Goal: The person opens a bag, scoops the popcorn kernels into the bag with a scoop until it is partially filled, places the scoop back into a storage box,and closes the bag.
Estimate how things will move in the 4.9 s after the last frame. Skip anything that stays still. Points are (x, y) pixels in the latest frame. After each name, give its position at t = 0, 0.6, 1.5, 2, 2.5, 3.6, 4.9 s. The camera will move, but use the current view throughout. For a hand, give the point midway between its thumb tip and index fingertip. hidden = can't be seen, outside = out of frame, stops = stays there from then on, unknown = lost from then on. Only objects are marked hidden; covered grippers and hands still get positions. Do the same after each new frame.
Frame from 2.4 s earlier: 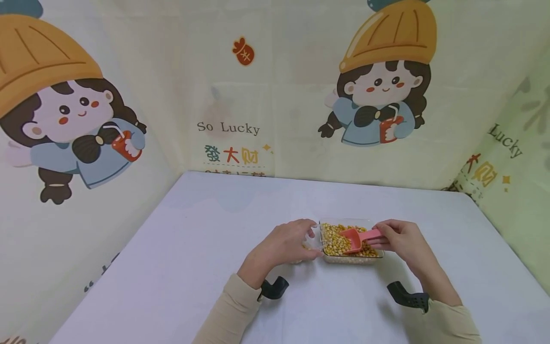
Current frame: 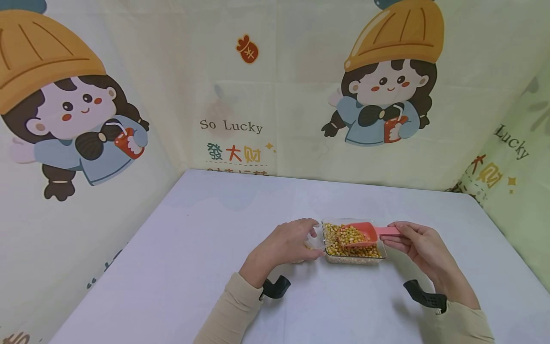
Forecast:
pink plastic scoop: (366, 233) (365, 230) (352, 229) (347, 230) (342, 231) (338, 231) (361, 220)
right hand: (395, 225) (394, 224) (379, 220) (375, 220) (372, 219) (369, 219) (399, 212)

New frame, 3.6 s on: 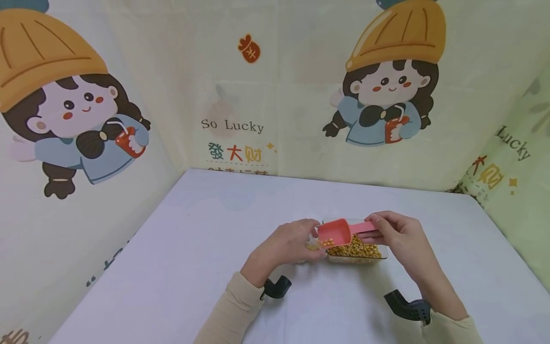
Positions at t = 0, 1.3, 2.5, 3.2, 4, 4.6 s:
pink plastic scoop: (339, 231) (362, 220) (368, 229) (367, 236) (365, 239) (363, 241)
right hand: (370, 220) (400, 212) (401, 216) (395, 222) (392, 227) (388, 230)

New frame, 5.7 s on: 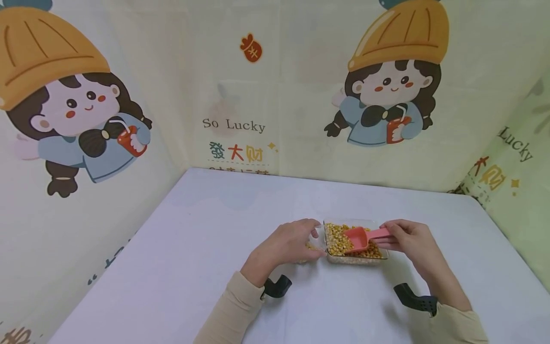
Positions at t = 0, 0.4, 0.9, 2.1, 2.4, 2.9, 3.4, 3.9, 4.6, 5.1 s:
pink plastic scoop: (359, 239) (358, 239) (358, 237) (361, 238) (362, 236) (363, 236) (366, 232) (359, 229) (347, 230) (342, 232)
right hand: (387, 226) (384, 228) (385, 225) (389, 227) (390, 228) (391, 228) (395, 226) (390, 222) (375, 222) (371, 221)

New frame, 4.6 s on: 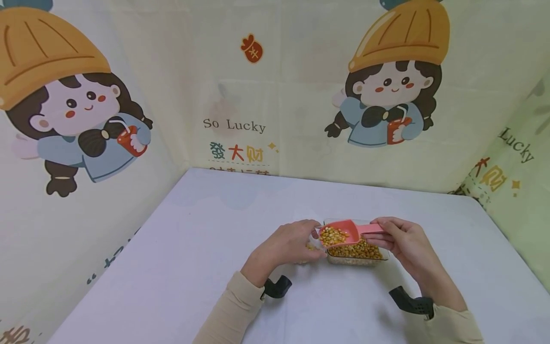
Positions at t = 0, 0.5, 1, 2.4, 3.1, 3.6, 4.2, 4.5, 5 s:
pink plastic scoop: (347, 231) (342, 233) (338, 234) (346, 230) (360, 230) (366, 233) (372, 236) (370, 239) (367, 240)
right hand: (376, 223) (372, 222) (369, 222) (380, 220) (391, 219) (394, 222) (397, 225) stops

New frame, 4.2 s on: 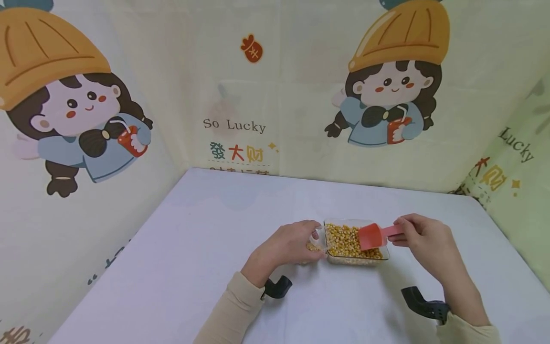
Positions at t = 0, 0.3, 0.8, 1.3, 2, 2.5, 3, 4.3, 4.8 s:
pink plastic scoop: (373, 236) (371, 239) (368, 240) (366, 241) (361, 241) (359, 242) (361, 239) (364, 234) (361, 231)
right hand: (398, 225) (396, 227) (394, 227) (392, 227) (385, 228) (385, 228) (390, 227) (396, 226) (392, 223)

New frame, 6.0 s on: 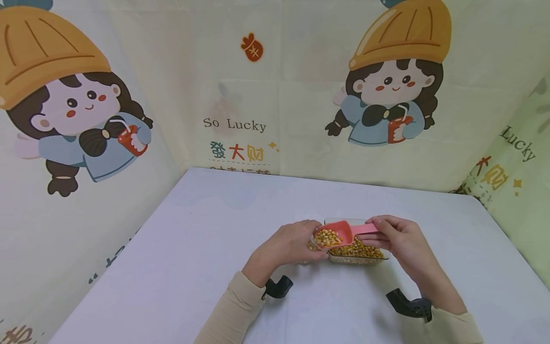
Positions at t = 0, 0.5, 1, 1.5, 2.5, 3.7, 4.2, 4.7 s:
pink plastic scoop: (341, 232) (338, 233) (341, 231) (351, 227) (360, 230) (367, 238) (378, 237) (375, 239)
right hand: (372, 222) (370, 222) (375, 219) (388, 215) (394, 219) (397, 223) (408, 222) (403, 224)

